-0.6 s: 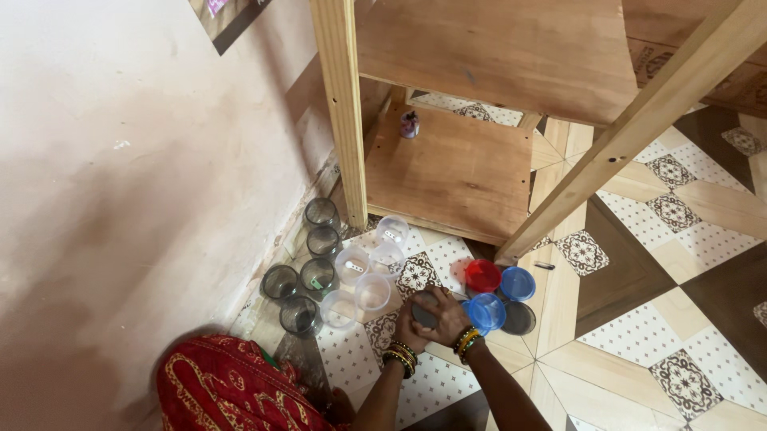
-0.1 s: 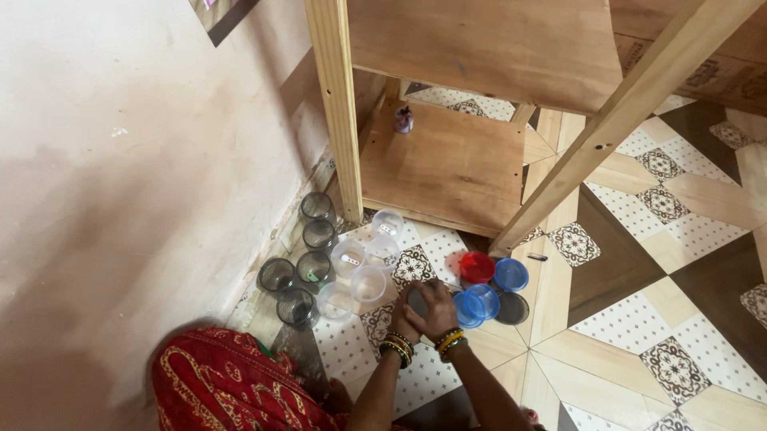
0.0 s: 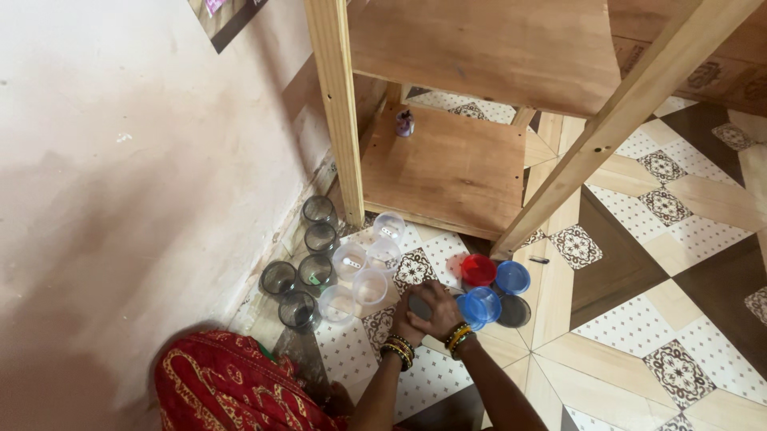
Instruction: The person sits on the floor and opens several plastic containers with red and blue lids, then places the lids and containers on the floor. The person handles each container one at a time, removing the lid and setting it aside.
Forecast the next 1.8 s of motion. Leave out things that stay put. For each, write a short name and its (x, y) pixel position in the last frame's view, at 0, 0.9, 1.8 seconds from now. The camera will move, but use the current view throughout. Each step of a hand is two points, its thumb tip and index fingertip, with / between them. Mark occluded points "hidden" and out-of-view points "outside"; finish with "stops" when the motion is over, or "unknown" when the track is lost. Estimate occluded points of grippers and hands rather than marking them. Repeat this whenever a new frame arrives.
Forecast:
left hand: (432, 316)/(417, 288) (414, 297)/(417, 282) (423, 300)/(415, 281)

